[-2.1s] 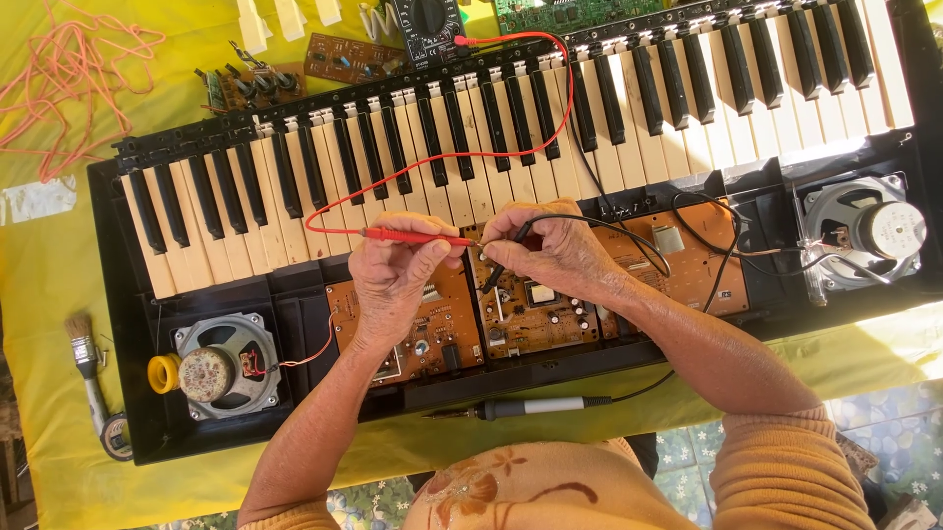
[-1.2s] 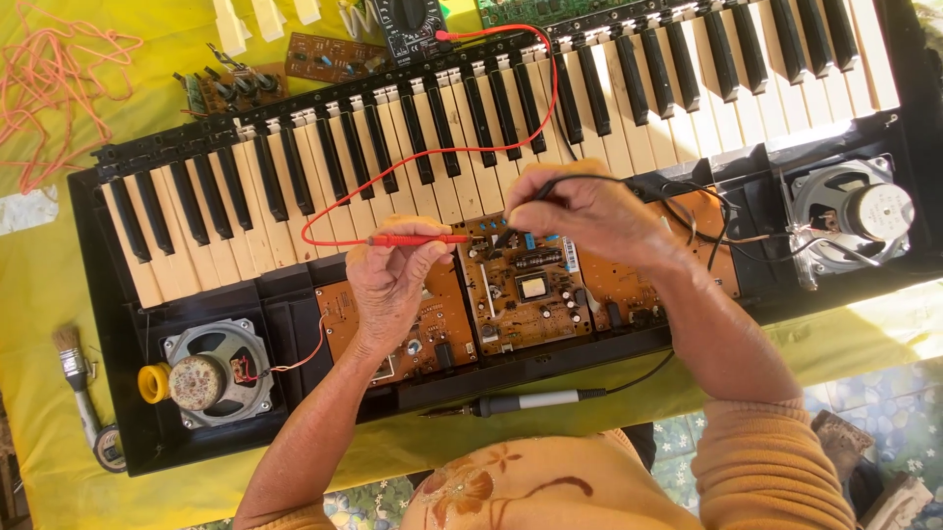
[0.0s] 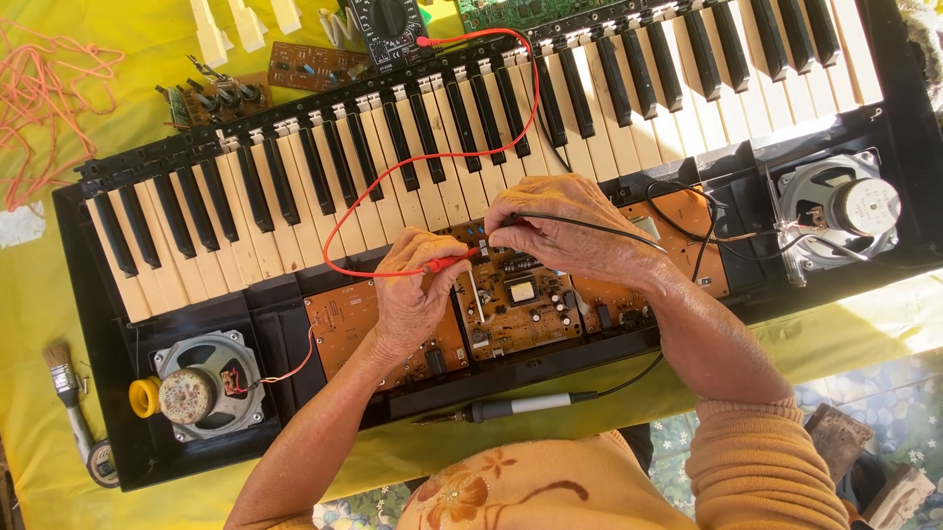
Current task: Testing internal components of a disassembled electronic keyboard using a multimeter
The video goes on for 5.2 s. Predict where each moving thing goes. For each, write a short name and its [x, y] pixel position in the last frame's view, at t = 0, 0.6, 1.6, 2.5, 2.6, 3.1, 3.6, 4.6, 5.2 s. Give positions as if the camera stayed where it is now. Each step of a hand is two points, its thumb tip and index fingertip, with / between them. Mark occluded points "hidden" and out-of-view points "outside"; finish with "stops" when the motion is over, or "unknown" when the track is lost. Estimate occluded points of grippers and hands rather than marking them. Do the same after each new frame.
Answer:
black multimeter probe with lead: [507, 222] [505, 227] [509, 216] [520, 199] [525, 194] [523, 201] stops
right hand: [484, 230]/[500, 239] [480, 236]/[501, 243] [489, 221]/[502, 233] [494, 203]/[519, 217] [499, 194]/[519, 208] [500, 207]/[531, 225] [498, 208]/[530, 227] [489, 215]/[510, 233] [489, 211]/[507, 223]

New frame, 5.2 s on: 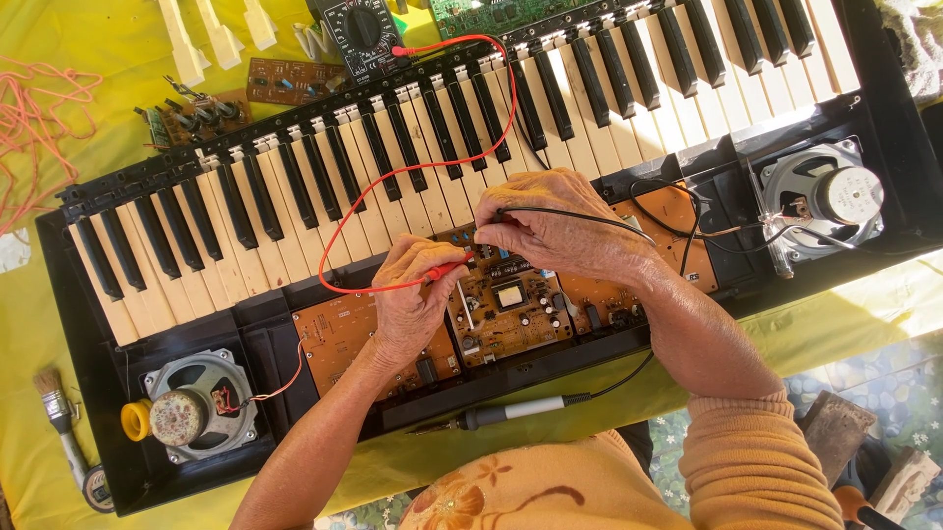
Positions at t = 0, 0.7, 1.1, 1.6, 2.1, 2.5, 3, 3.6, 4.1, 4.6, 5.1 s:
red multimeter probe with lead: [445, 268] [431, 263] [434, 261] [434, 262] [430, 259] [430, 260] [426, 261] stops
black multimeter probe with lead: [500, 216] [507, 199] [498, 205] [502, 197] [518, 178] [518, 182] [519, 189] [519, 195] [519, 192] [522, 193] [526, 203]
left hand: [467, 263]/[463, 257] [455, 257]/[449, 252] [458, 254]/[452, 252] [456, 254]/[452, 252] [451, 252]/[447, 250] [452, 252]/[447, 250] [448, 253]/[446, 250] [444, 252]/[441, 250] [443, 252]/[441, 250] [444, 252]/[441, 250] [437, 256]/[439, 252]
right hand: [468, 223]/[488, 232] [479, 206]/[502, 220] [469, 207]/[493, 220] [469, 210]/[496, 220] [493, 177]/[528, 200] [502, 178]/[536, 203] [502, 195]/[531, 215] [498, 202]/[530, 220] [498, 201]/[530, 218] [505, 202]/[537, 221] [515, 211]/[533, 220]

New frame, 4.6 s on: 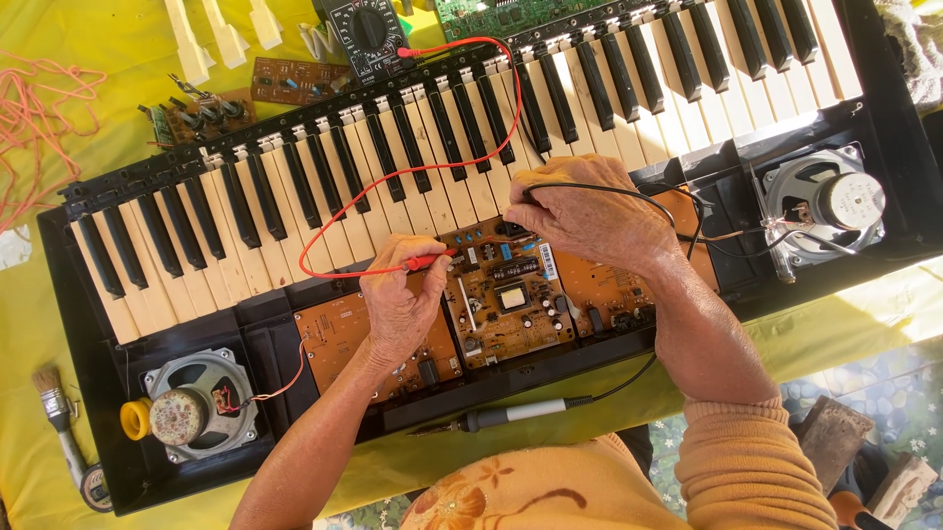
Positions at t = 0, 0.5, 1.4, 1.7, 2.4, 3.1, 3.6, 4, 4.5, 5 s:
black multimeter probe with lead: [526, 194] [530, 204] [531, 209] [531, 209] hidden hidden [539, 206] [540, 212] [547, 245] [562, 239]
right hand: [509, 203]/[540, 223] [518, 212]/[537, 221] [516, 223]/[531, 228] [519, 221]/[533, 227] [534, 212]/[542, 216] [558, 198]/[560, 191] [521, 217]/[546, 215] [524, 233]/[536, 233] [522, 254]/[526, 251] [540, 243]/[540, 240]

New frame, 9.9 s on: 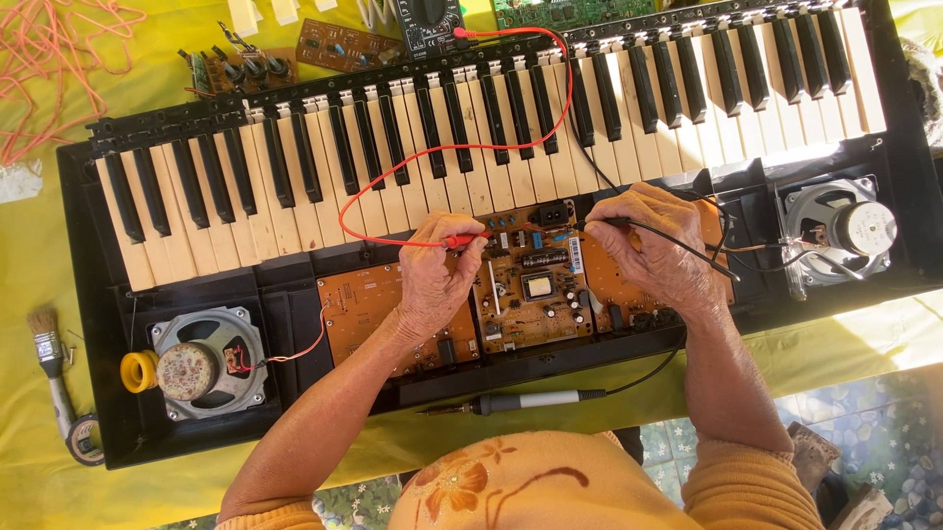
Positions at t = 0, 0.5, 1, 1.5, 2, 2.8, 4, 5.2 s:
red multimeter probe with lead: [460, 240] [460, 239] [466, 242] [458, 237] [286, 310] [199, 370] [196, 359] [206, 369]
black multimeter probe with lead: [613, 221] [613, 221] [612, 222] [615, 223] [635, 231] [389, 348] [343, 321] [337, 321]
left hand: [483, 235]/[482, 230] [482, 235]/[480, 232] [488, 237]/[485, 234] [480, 233]/[477, 227] [315, 307]/[303, 295] [209, 365]/[199, 364] [210, 355]/[205, 350] [221, 361]/[213, 359]
right hand: [588, 220]/[590, 221] [588, 219]/[590, 220] [587, 219]/[589, 219] [589, 221]/[592, 222] [664, 242]/[670, 231] [404, 360]/[386, 362] [335, 332]/[326, 324] [333, 330]/[323, 322]

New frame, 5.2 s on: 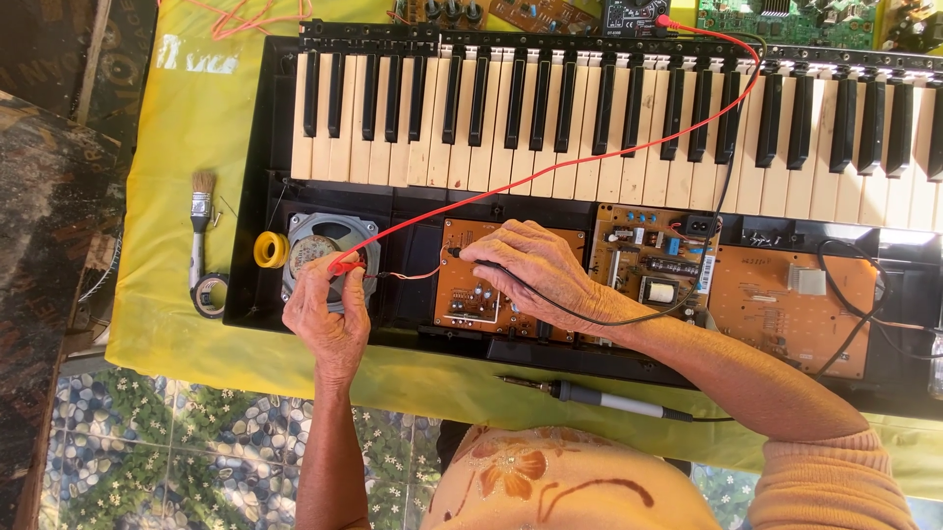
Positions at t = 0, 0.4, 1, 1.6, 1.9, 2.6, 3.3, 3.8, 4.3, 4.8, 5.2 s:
red multimeter probe with lead: [345, 266] [346, 266] [346, 263] [344, 261] [342, 261] [417, 275] [620, 284] [756, 239] [885, 197] [868, 45] [762, 46]
black multimeter probe with lead: [477, 261] [480, 255] [482, 254] [483, 255] [485, 257] [507, 266] [647, 282] [787, 239] [925, 196] [871, 54] [764, 55]
left hand: [358, 264]/[353, 259] [360, 262]/[354, 257] [357, 260]/[351, 256] [356, 259]/[349, 254] [354, 260]/[345, 256] [436, 278]/[421, 261] [530, 238]/[538, 213] [739, 328]/[821, 194] [631, 152]/[633, 145] outside [535, 7]/[549, 15]
right hand: [472, 267]/[464, 257] [474, 260]/[465, 250] [476, 260]/[467, 250] [476, 260]/[468, 251] [476, 261]/[469, 253] [498, 267]/[487, 264] [623, 294]/[616, 335] [600, 490]/[584, 471] [908, 224]/[864, 198] [848, 57]/[840, 47] [809, 56]/[771, 38]

